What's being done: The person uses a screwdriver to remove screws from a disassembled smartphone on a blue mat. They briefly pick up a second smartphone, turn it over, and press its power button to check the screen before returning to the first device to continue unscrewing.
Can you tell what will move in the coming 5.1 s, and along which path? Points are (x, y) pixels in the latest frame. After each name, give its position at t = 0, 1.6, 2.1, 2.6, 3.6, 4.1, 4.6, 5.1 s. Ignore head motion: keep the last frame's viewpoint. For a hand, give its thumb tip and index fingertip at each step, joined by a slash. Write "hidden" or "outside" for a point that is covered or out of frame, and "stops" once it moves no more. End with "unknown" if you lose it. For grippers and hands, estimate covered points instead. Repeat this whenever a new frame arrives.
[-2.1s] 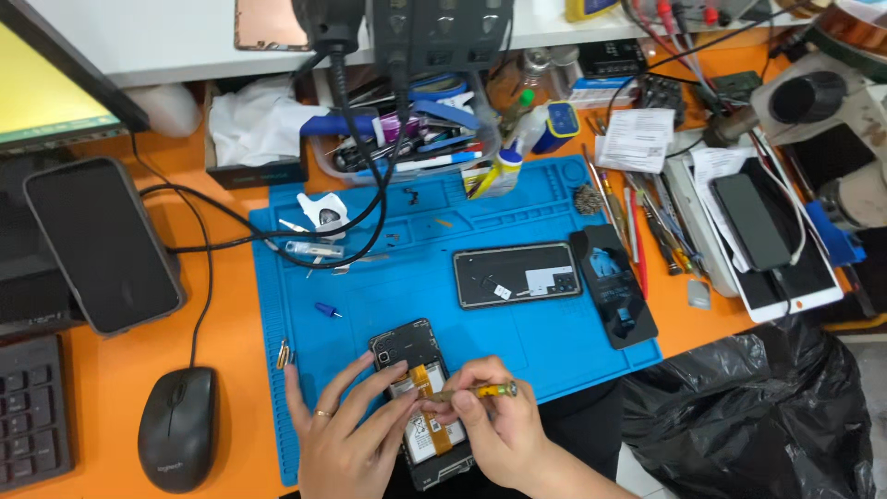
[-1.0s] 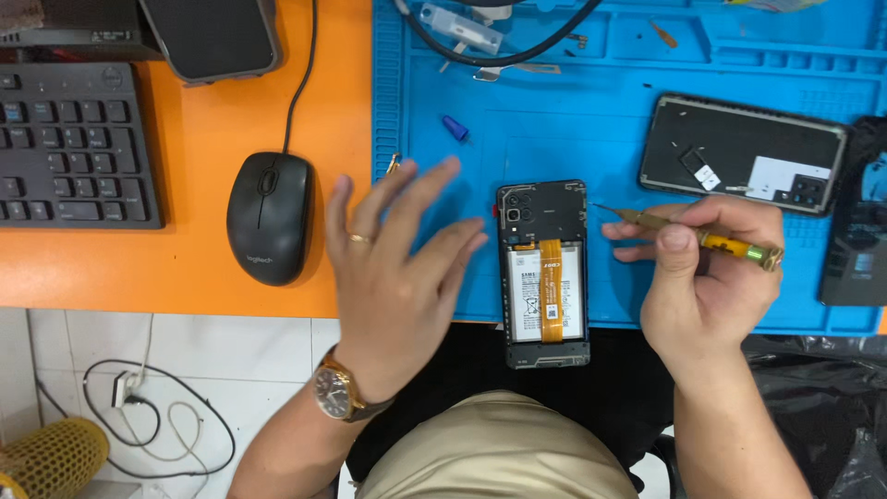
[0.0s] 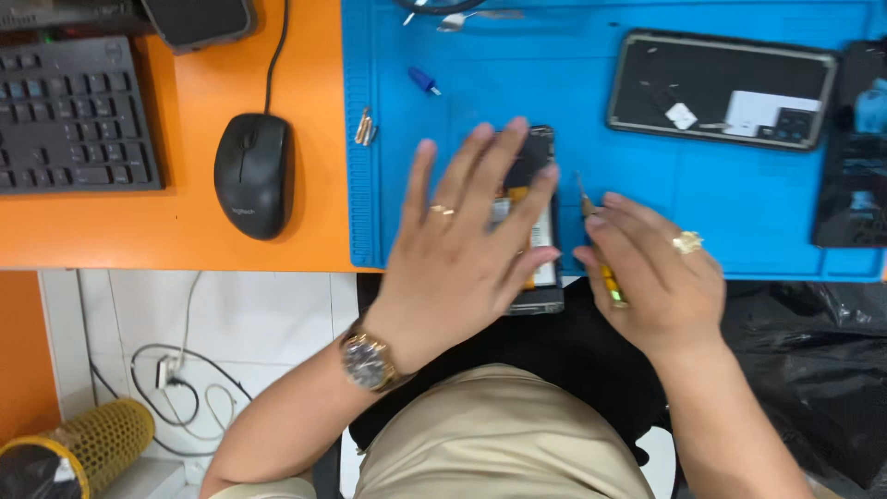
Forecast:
yellow-handled precision screwdriver: (600, 249) outside outside hidden hidden hidden hidden hidden
intact black smartphone: hidden hidden hidden hidden (325, 319) (370, 322) (528, 422) (538, 378)
left hand: (557, 247)/(553, 173) (490, 209)/(486, 145) (459, 212)/(460, 147) (508, 296)/(530, 209) (211, 331)/(416, 290) (268, 318)/(457, 303) (517, 475)/(539, 443) outside/(539, 374)

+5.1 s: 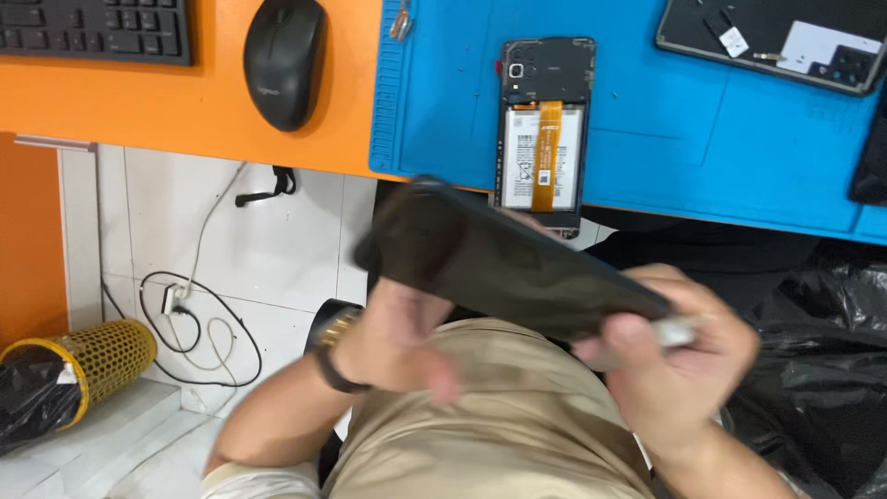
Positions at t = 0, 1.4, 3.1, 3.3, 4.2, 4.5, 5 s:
intact black smartphone: (513, 270) (509, 234) (342, 153) (369, 150) (424, 175) stops
small SIM card tray: (671, 331) (538, 324) hidden hidden hidden (549, 269) (553, 275)
left hand: (430, 377)/(513, 252) (538, 273)/(500, 228) (370, 149)/(356, 136) (411, 159)/(403, 143) (475, 193)/(435, 154) (470, 193)/(423, 152) (467, 187)/(428, 155)
right hand: (610, 329)/(611, 310) (549, 324)/(552, 330) unknown

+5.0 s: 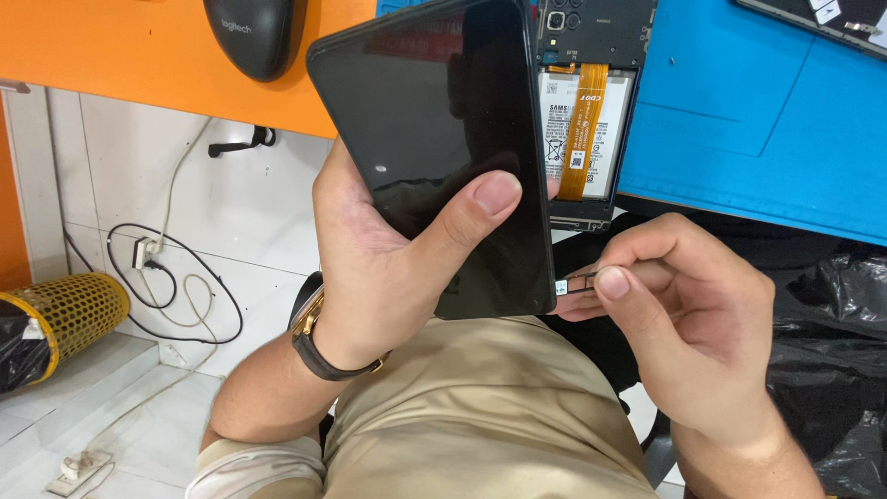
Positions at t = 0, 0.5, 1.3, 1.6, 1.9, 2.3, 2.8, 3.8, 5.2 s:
intact black smartphone: (446, 166) (412, 179) (348, 423) (341, 431) (342, 454) (360, 445) (366, 411) (356, 430) hidden
small SIM card tray: (579, 284) (596, 276) (625, 364) (610, 371) (622, 386) (634, 387) (622, 362) (619, 355) (585, 495)
left hand: (500, 186)/(447, 136) (489, 218)/(472, 162) (401, 462)/(342, 383) (386, 465)/(338, 386) (431, 483)/(343, 413) (433, 479)/(368, 398) (443, 448)/(379, 385) (472, 467)/(386, 395) unknown
right hand: (600, 275)/(603, 285) (586, 295)/(622, 259) (554, 365)/(679, 387) (556, 367)/(653, 393) (563, 394)/(673, 414) (568, 390)/(692, 413) (565, 367)/(664, 383) (584, 348)/(637, 338) (623, 493)/(596, 463)

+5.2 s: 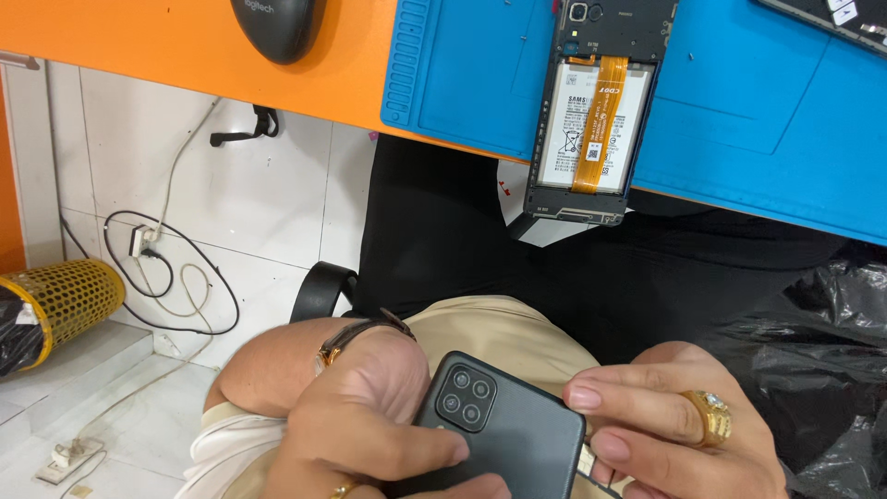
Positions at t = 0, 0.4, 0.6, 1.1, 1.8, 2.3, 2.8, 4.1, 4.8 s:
intact black smartphone: hidden (498, 439) (467, 438) (401, 330) (663, 424) (619, 263) (594, 225) (603, 253) (599, 257)
small SIM card tray: (599, 474) (616, 454) (616, 405) hidden hidden hidden hidden hidden hidden
right hand: (638, 473)/(609, 442) (681, 482)/(601, 419) (650, 494)/(660, 417) (582, 374)/(625, 364) (707, 392)/(657, 335) (662, 437)/(704, 279) (557, 396)/(573, 265) (666, 293)/(656, 271) (658, 290)/(650, 275)

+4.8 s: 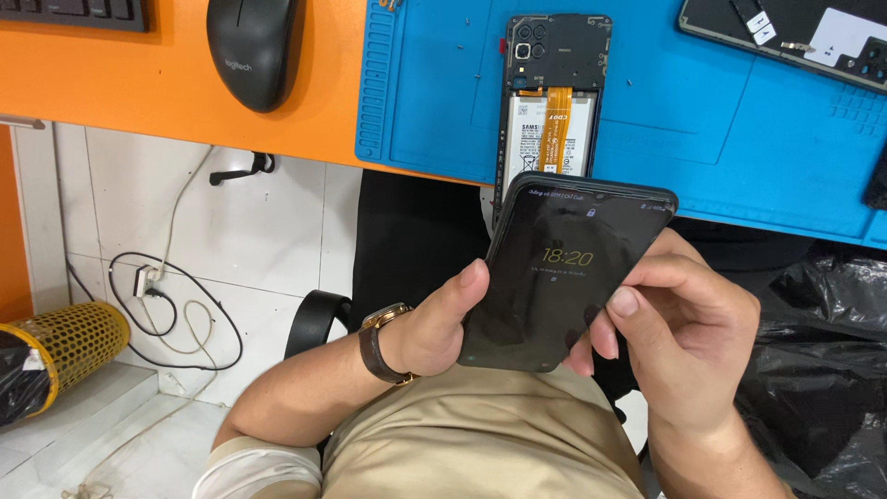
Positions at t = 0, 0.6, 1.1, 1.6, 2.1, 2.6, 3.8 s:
intact black smartphone: (560, 274) (560, 276) (620, 348) (641, 361) (638, 377) (575, 371) (562, 359)
left hand: (479, 269)/(603, 331) (480, 268)/(603, 327) (552, 325)/(605, 416) (572, 338)/(618, 426) (570, 350)/(614, 415) (538, 341)/(571, 444) (538, 340)/(563, 430)
right hand: (616, 301)/(609, 287) (614, 301)/(610, 292) (805, 276)/(613, 292) (835, 314)/(622, 310) (764, 317)/(623, 330) (661, 342)/(559, 336) (642, 311)/(565, 326)

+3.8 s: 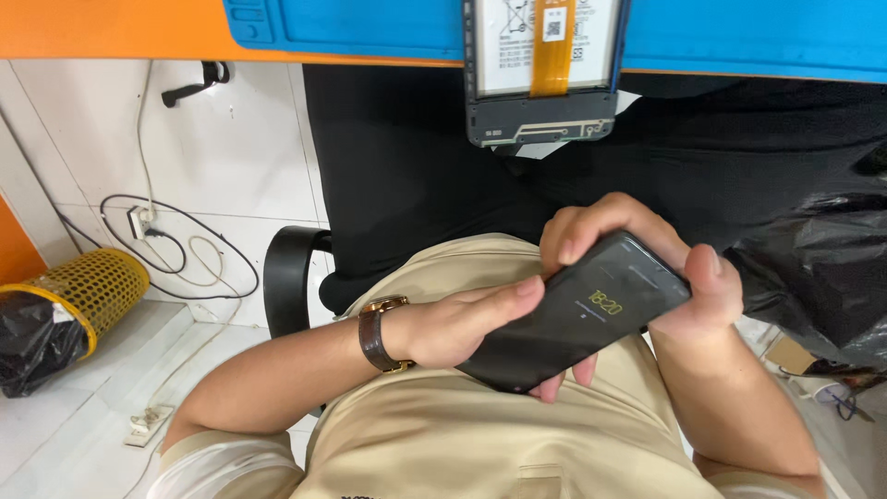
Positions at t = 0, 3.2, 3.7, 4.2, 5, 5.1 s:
yellow-handled precision screwdriver: hidden outside outside (876, 114) outside outside
left hand: (542, 287)/(578, 386) (325, 78)/(289, 2) (548, 73)/outside (560, 85)/outside (489, 40)/outside outside

